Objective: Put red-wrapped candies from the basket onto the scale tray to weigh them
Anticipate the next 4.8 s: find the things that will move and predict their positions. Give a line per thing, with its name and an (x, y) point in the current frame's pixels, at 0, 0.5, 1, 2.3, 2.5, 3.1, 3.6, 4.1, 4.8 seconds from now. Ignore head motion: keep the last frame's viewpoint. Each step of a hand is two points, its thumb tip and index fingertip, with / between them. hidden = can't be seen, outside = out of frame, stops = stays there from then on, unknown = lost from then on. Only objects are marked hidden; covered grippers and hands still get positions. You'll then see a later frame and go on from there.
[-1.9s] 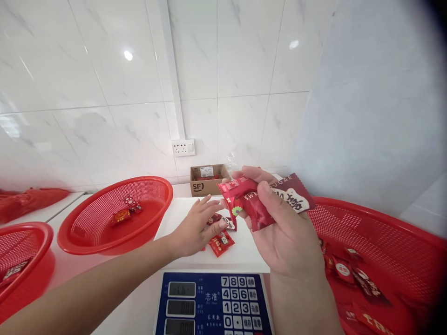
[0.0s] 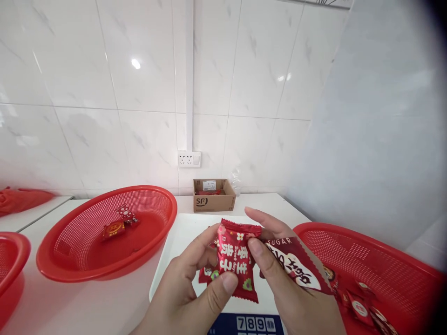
red floral candy packet: (236, 260) (216, 235) (212, 242) (213, 237) (204, 247) (196, 242) (188, 240) (180, 230) (221, 256)
maroon sugar candy packet: (296, 265) (270, 263) (265, 256) (263, 244) (255, 251) (248, 246) (228, 250) (227, 237) (241, 231)
left hand: (234, 268)/(229, 224) (218, 247)/(217, 222) (221, 244)/(227, 237) (230, 246)/(239, 239) (231, 252)/(235, 253) (222, 239)/(227, 253) (214, 233)/(212, 250) (206, 225)/(201, 248) (239, 260)/(238, 272)
right hand: (251, 237)/(249, 210) (232, 246)/(237, 258) (232, 243)/(243, 264) (232, 230)/(243, 254) (226, 237)/(238, 262) (222, 243)/(226, 221) (213, 262)/(209, 236) (222, 241)/(228, 265) (232, 234)/(218, 236)

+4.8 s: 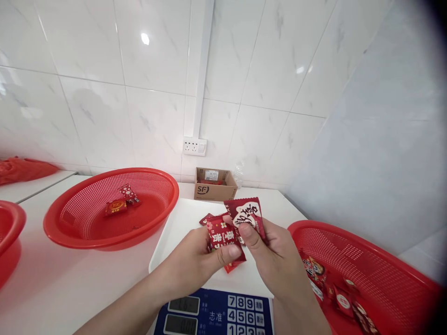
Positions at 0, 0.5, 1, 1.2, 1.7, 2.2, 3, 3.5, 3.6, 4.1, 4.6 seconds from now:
red floral candy packet: (223, 238) (226, 241) (218, 221) (220, 223) (215, 223) (217, 225) (219, 226) (218, 226) (217, 225) (215, 215) (225, 222)
maroon sugar candy packet: (246, 217) (249, 216) (249, 210) (252, 214) (252, 217) (254, 219) (251, 211) (237, 213) (235, 215) (235, 214) (242, 214)
left hand: (242, 243)/(238, 254) (220, 220)/(212, 231) (206, 212)/(203, 219) (208, 215)/(207, 221) (237, 235)/(229, 261) (238, 238)/(228, 263) (230, 237)/(220, 277) (234, 242)/(215, 276) (233, 239)/(214, 275) (225, 226)/(221, 262) (229, 233)/(232, 244)
right hand: (238, 218)/(222, 220) (237, 215)/(222, 210) (237, 215)/(227, 213) (233, 218)/(229, 209) (230, 222)/(224, 217) (231, 222)/(229, 221) (244, 216)/(250, 185) (229, 237)/(229, 252) (228, 236)/(229, 254) (228, 230)/(224, 253) (229, 231)/(226, 252)

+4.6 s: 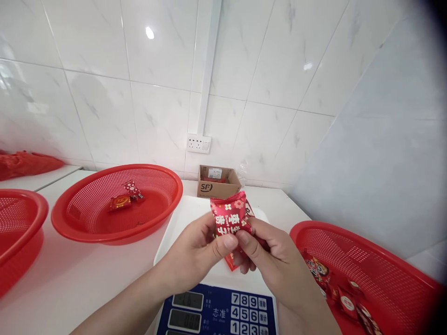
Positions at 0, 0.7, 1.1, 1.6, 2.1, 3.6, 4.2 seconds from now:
red floral candy packet: (231, 220) (223, 228) (226, 229) (225, 218) (221, 228) (232, 232) (234, 228)
maroon sugar candy packet: (249, 211) (242, 218) (244, 217) (255, 205) (248, 208) (250, 211) (259, 205)
left hand: (236, 230)/(238, 241) (211, 201)/(207, 216) (218, 214)/(232, 229) (217, 210)/(227, 218) (216, 209)/(215, 223) (236, 233)/(248, 246) (236, 235)/(237, 228)
right hand: (236, 229)/(232, 249) (230, 238)/(233, 262) (232, 238)/(237, 263) (237, 221)/(237, 234) (230, 225)/(232, 238) (239, 228)/(239, 245) (235, 234)/(232, 228)

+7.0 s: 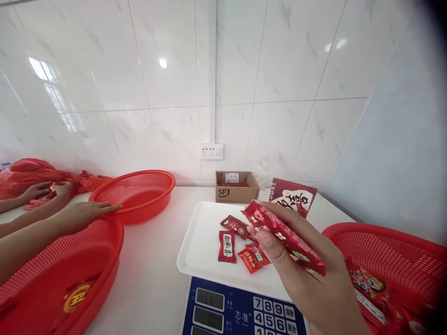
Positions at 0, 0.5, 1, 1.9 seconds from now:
red plastic basket with a sticker: hidden (39, 270) (31, 265) (5, 245)
red plastic basket: (134, 195) (134, 195) (134, 195) (150, 199)

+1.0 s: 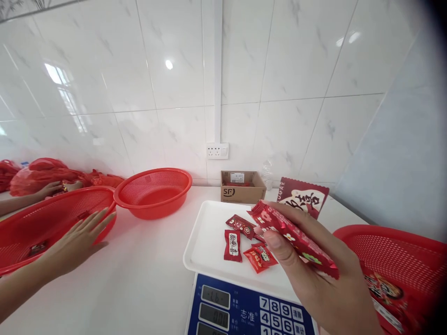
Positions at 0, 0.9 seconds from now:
red plastic basket with a sticker: (55, 255) (37, 236)

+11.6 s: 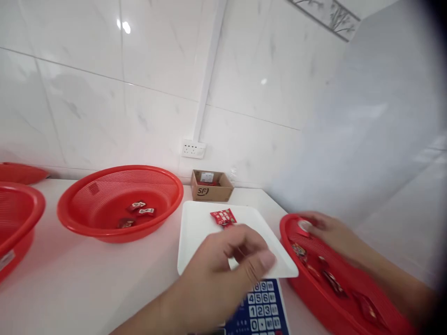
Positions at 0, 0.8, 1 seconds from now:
red candy with a round white label: (305, 226) (252, 222) (254, 223)
left hand: (273, 252)/(264, 268) (248, 230)/(238, 246) (228, 210)/(217, 229)
right hand: (298, 221)/(295, 218) (251, 219)/(255, 221) (254, 220)/(255, 221)

